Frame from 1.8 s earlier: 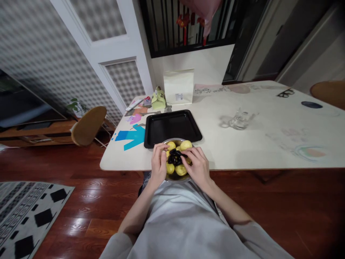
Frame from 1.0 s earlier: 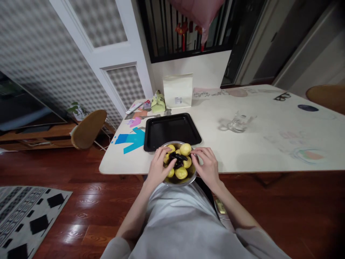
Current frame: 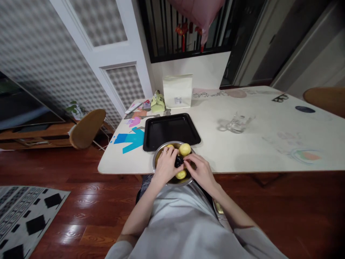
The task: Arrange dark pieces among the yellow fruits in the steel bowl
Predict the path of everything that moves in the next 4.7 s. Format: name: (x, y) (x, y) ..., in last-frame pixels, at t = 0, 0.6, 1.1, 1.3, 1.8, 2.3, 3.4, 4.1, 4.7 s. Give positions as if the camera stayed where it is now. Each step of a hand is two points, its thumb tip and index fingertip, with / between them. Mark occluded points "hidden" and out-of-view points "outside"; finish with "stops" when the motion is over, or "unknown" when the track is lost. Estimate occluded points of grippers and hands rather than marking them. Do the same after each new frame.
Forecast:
steel bowl: (175, 163) (175, 163) (175, 163) (175, 163) (175, 163) (175, 163) (176, 164) (184, 123) (186, 119)
bunch of dark pieces: (178, 161) (177, 161) (173, 156) (169, 153) (149, 134) (155, 138) (154, 140) stops
single dark piece: hidden hidden hidden (173, 166) (172, 164) (164, 134) hidden hidden hidden
left hand: (182, 163)/(180, 156) (179, 164)/(181, 160) (178, 155)/(176, 154) (176, 153)/(172, 151) (154, 133)/(151, 134) (155, 139)/(158, 135) (163, 141)/(161, 140) (177, 130)/(171, 120) (190, 133)/(180, 123)
right hand: (186, 161)/(183, 162) (185, 162)/(181, 162) (185, 161)/(179, 158) (183, 162)/(178, 160) (173, 168)/(171, 166) (165, 138)/(164, 137) (185, 155)/(188, 159) (197, 118)/(197, 120) (196, 116)/(196, 112)

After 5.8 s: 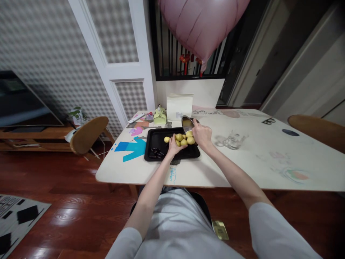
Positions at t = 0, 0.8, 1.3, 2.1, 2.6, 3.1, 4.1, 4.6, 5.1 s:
steel bowl: (188, 126) (197, 154) (175, 177) (170, 176) stops
yellow fruit: hidden hidden (167, 154) (171, 170) (170, 168) (170, 169) (167, 167) stops
yellow fruit: hidden hidden (185, 151) (185, 151) (183, 151) (179, 160) (176, 168) stops
left hand: (188, 146)/(174, 134) (178, 146)/(180, 141) (171, 157)/(170, 149) (171, 177)/(177, 163) (169, 174)/(175, 163) (167, 174)/(172, 164) (168, 171)/(171, 162) (167, 169)/(170, 160) (168, 171)/(173, 164)
right hand: (195, 128)/(195, 119) (214, 148)/(210, 148) (186, 165)/(182, 166) (189, 156)/(182, 150) (188, 153)/(178, 150) (181, 166)/(174, 157) (180, 172)/(173, 164) (179, 169)/(173, 162) (179, 168)/(175, 166)

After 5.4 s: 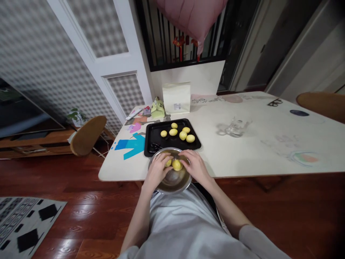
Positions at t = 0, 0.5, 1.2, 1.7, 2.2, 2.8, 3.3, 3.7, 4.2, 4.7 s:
yellow fruit: (177, 165) (172, 178) stops
yellow fruit: (190, 138) (189, 138) (180, 168) stops
yellow fruit: (183, 135) (183, 135) (183, 135) (183, 135) (183, 135) (183, 137) (170, 150) (163, 166) stops
yellow fruit: (186, 130) (186, 130) (186, 130) (186, 130) (186, 130) (186, 130) (186, 130) (186, 130) (184, 131) (180, 135)
left hand: (171, 167)/(174, 159) (173, 168)/(177, 162) (171, 165)/(176, 160) (169, 172)/(177, 163) (170, 173)/(175, 162) (168, 170)/(172, 162) (160, 165)/(163, 148) (161, 169)/(163, 152) (161, 171)/(165, 155) (162, 167)/(168, 155)
right hand: (181, 159)/(178, 157) (192, 141)/(187, 134) (181, 171)/(176, 164) (180, 172)/(176, 165) (184, 149)/(180, 146) (187, 139)/(179, 136) (171, 155)/(168, 147) (164, 171)/(160, 164) (186, 134)/(179, 130) (181, 140)/(177, 134)

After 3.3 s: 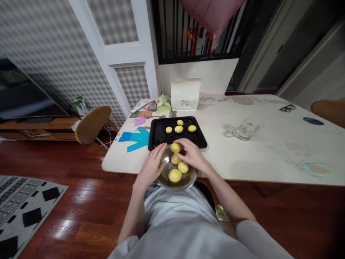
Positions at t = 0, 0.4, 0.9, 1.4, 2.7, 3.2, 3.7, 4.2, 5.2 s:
yellow fruit: (176, 147) (167, 163) (166, 163) (167, 161) (167, 159) (167, 161) (167, 161) (166, 162) (165, 163)
yellow fruit: (192, 128) (192, 128) (190, 129) (186, 133) (168, 173) stops
small yellow fruit: (169, 129) (169, 129) (169, 129) (169, 129) (169, 129) (170, 130) (167, 129) (173, 162) (174, 166)
left hand: (164, 161)/(168, 145) (164, 165)/(168, 149) (164, 168)/(170, 152) (166, 164)/(173, 152) (165, 161)/(171, 150) (168, 136)/(173, 130) (168, 133)/(171, 128) (173, 168)/(177, 157) (174, 168)/(176, 164)
right hand: (176, 152)/(173, 145) (167, 168)/(164, 160) (191, 133)/(185, 128) (187, 138)/(183, 132) (172, 174)/(167, 168) (171, 175)/(170, 175) (174, 175)/(171, 174) (175, 176)/(172, 171) (178, 172)/(176, 168)

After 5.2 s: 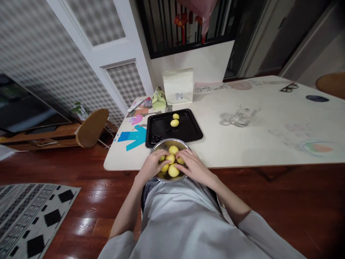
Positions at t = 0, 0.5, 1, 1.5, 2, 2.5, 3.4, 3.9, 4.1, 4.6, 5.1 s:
yellow fruit: (162, 158) (162, 158) (162, 159) (163, 157) (165, 153) (166, 152) (162, 156) hidden hidden hidden hidden
yellow fruit: (175, 123) (175, 123) (175, 123) (175, 123) (173, 123) (172, 134) (166, 147) (170, 149) stops
yellow fruit: (176, 117) (176, 117) (176, 117) (176, 117) (176, 117) (176, 117) (176, 117) (176, 117) (176, 117) (174, 116) (175, 127)
left hand: (171, 161)/(172, 157) (170, 162)/(173, 156) (171, 161)/(171, 157) (168, 161)/(171, 156) (167, 157)/(169, 154) (163, 158)/(171, 147) (163, 157)/(163, 153) (164, 157)/(169, 146) (166, 157)/(170, 146) stops
right hand: (175, 165)/(173, 161) (174, 155)/(168, 151) (175, 154)/(169, 150) (179, 150)/(174, 149) (178, 126)/(171, 122) (173, 138)/(169, 131) (168, 151)/(163, 145) (171, 141)/(166, 140) (176, 132)/(171, 130) (179, 120)/(172, 115) (177, 132)/(171, 125)

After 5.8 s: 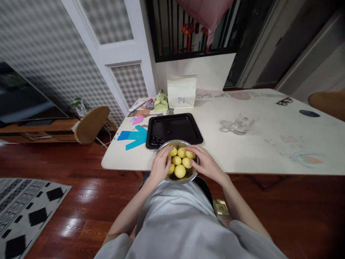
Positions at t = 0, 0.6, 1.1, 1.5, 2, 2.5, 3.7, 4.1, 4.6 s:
bunch of dark pieces: (157, 140) (157, 140) (158, 141) (159, 141) (160, 141) (160, 141) (169, 148) (171, 157) (167, 156)
left hand: (169, 156)/(176, 149) (154, 145)/(158, 139) (159, 138)/(163, 137) (162, 143)/(164, 138) (163, 144)/(162, 141) (164, 143)/(165, 142) (174, 149)/(174, 145) (176, 158)/(180, 152) (174, 156)/(178, 151)
right hand: (192, 160)/(184, 150) (186, 161)/(181, 154) (186, 162)/(181, 155) (186, 161)/(181, 156) (186, 160)/(181, 157) (187, 160)/(181, 157) (185, 158)/(179, 153) (179, 157)/(177, 155) (183, 155)/(182, 153)

